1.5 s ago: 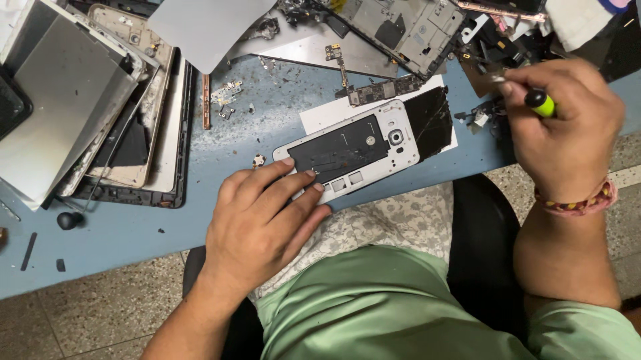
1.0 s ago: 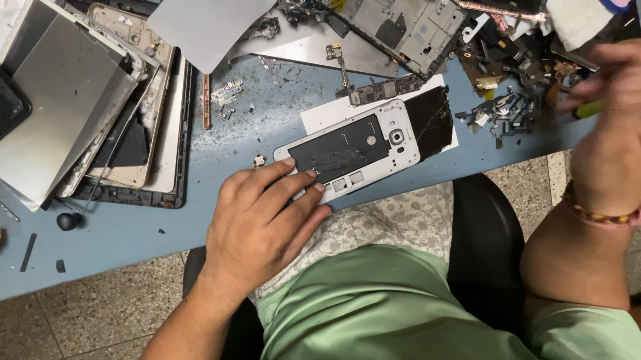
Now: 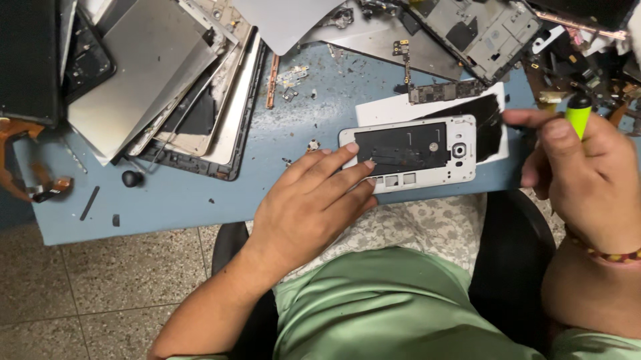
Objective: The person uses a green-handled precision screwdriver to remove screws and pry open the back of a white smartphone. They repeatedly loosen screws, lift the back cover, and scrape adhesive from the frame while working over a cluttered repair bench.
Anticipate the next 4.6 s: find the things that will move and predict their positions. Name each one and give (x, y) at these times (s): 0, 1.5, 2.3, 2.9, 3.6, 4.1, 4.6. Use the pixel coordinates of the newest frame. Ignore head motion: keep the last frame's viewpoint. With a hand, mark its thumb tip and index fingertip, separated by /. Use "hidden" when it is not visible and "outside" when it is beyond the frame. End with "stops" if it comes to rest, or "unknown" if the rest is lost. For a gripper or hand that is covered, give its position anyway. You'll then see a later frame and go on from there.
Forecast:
green-handled precision screwdriver: (575, 122) (461, 117) (476, 161) (480, 172) (469, 175) (462, 170) (480, 169)
left hand: (371, 205)/(368, 185) (376, 210)/(372, 196) (360, 182)/(355, 171) (257, 134)/(250, 109) (241, 152)/(230, 138) (326, 259)/(334, 242) outside
right hand: (550, 122)/(520, 132) (463, 125)/(471, 103) (487, 170)/(485, 149) (495, 177)/(492, 164) (479, 182)/(475, 167) (475, 180)/(478, 162) (495, 176)/(493, 160)

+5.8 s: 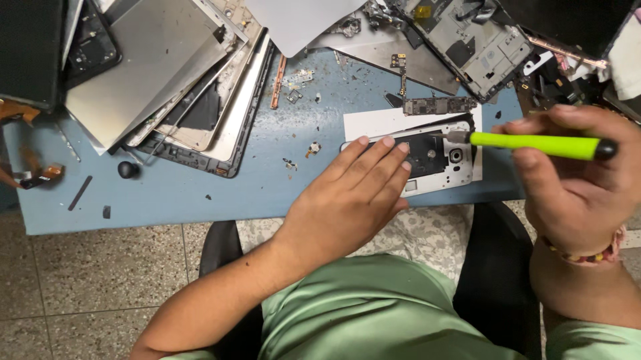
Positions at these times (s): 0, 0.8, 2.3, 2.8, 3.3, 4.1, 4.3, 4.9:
green-handled precision screwdriver: (526, 143) (493, 128) (484, 122) (532, 119) (524, 119) (522, 123) (555, 137) (513, 142)
right hand: (528, 146)/(562, 116) (478, 139)/(502, 105) (468, 128)/(498, 102) (514, 123)/(554, 98) (513, 126)/(547, 95) (498, 136)/(530, 85) (517, 140)/(569, 75) (491, 150)/(548, 95)

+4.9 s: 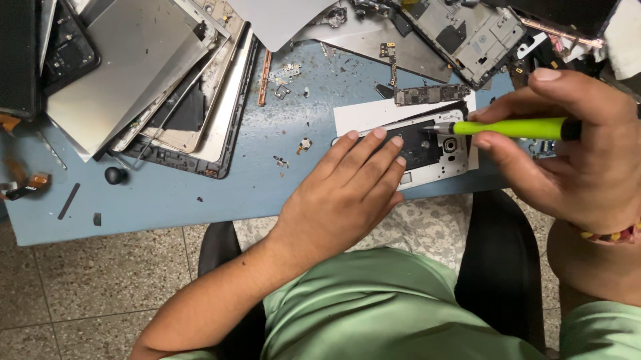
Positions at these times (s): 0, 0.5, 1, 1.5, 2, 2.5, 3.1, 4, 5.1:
green-handled precision screwdriver: (509, 128) (506, 121) (512, 110) (470, 143) (442, 130) (426, 128) (466, 165) (471, 173) (569, 167)
white smartphone: (402, 154) (402, 155) (410, 144) (415, 142) (416, 146) (412, 148) (414, 146) (414, 144) (408, 145)
left hand: (399, 200)/(398, 160) (378, 206)/(369, 193) (385, 203)/(377, 190) (391, 200)/(379, 186) (390, 199)/(379, 185) (389, 201)/(379, 188) (369, 181)/(356, 163) (370, 183)/(361, 173) (378, 204)/(383, 179)
right hand: (487, 137)/(542, 78) (488, 130)/(534, 73) (490, 119)/(552, 54) (456, 151)/(499, 118) (428, 141)/(469, 111) (411, 136)/(443, 112) (453, 172)/(491, 138) (456, 176)/(499, 141) (557, 175)/(582, 164)

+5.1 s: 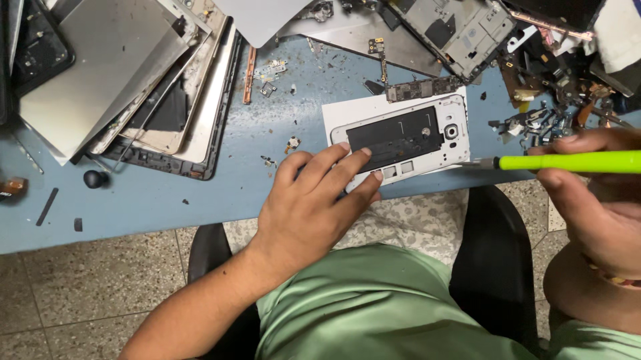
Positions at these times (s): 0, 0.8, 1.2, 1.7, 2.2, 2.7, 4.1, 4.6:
green-handled precision screwdriver: (561, 162) (558, 165) (554, 165) (551, 182) (477, 216) (489, 203) (463, 194) (459, 191)
flat gray metal plate: (361, 36) (361, 36) (361, 36) (361, 36) (361, 36) (361, 36) (361, 36) (376, 31)
left hand: (371, 203)/(376, 177) (371, 203)/(374, 177) (370, 201)/(374, 176) (376, 202)/(375, 176) (375, 208)/(375, 188) (358, 177)/(354, 162) unknown
right hand: (549, 169)/(574, 158) (546, 175)/(606, 138) (542, 172)/(606, 133) (533, 191)/(600, 155) (469, 231)/(520, 201) (489, 211)/(547, 179) (469, 204)/(502, 172) (465, 202)/(494, 168)

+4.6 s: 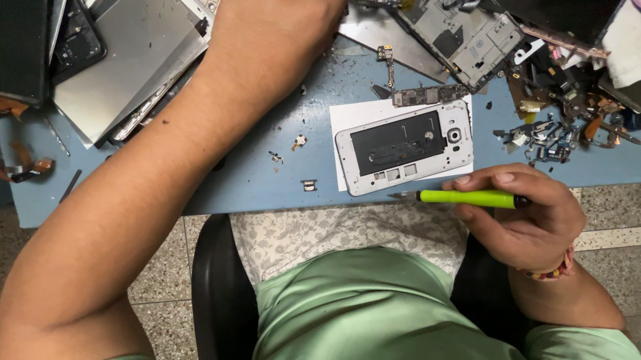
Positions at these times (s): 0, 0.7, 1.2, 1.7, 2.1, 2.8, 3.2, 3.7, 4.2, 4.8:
green-handled precision screwdriver: (461, 198) (483, 190) (474, 170) (444, 204) (442, 203) (443, 202) (450, 200) (398, 166) (382, 158) (383, 158)
left hand: (318, 11)/(322, 8) (284, 101)/(278, 70) (311, 179)/(310, 161) (309, 171)/(309, 150) (309, 168)/(303, 138) (317, 150)/(309, 138) (306, 154)/(302, 134) (299, 151)/(288, 106) (305, 149)/(295, 108) (305, 148)/(300, 110)
right hand: (467, 209)/(497, 177) (488, 200)/(513, 175) (466, 182)/(490, 150) (432, 219)/(442, 197) (433, 216)/(439, 189) (433, 213)/(439, 188) (437, 211)/(448, 186) (397, 179)/(406, 162) (378, 170)/(386, 157) (382, 167)/(390, 158)

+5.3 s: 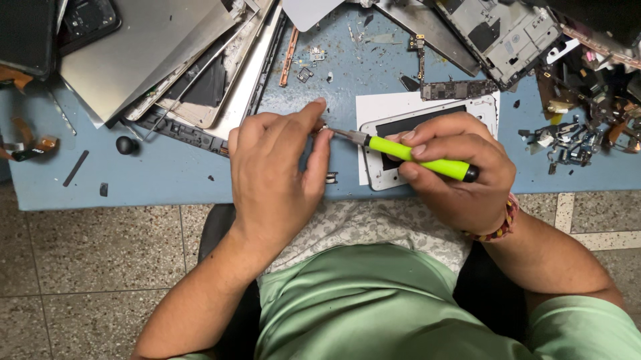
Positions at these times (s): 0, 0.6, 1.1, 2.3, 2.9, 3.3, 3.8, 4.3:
green-handled precision screwdriver: (408, 153) (414, 146) (425, 148) (416, 169) (435, 169) stops
left hand: (328, 136)/(322, 101) (309, 142)/(326, 110) (324, 153)/(344, 126) (321, 153)/(341, 113) (346, 164)/(347, 117) stops
right hand: (407, 162)/(415, 151) (416, 156)/(428, 142) (427, 157)/(438, 141) (412, 173)/(427, 160) (431, 173)/(449, 156) (431, 175)/(450, 158) (440, 177)/(458, 160) (438, 178)/(456, 162)

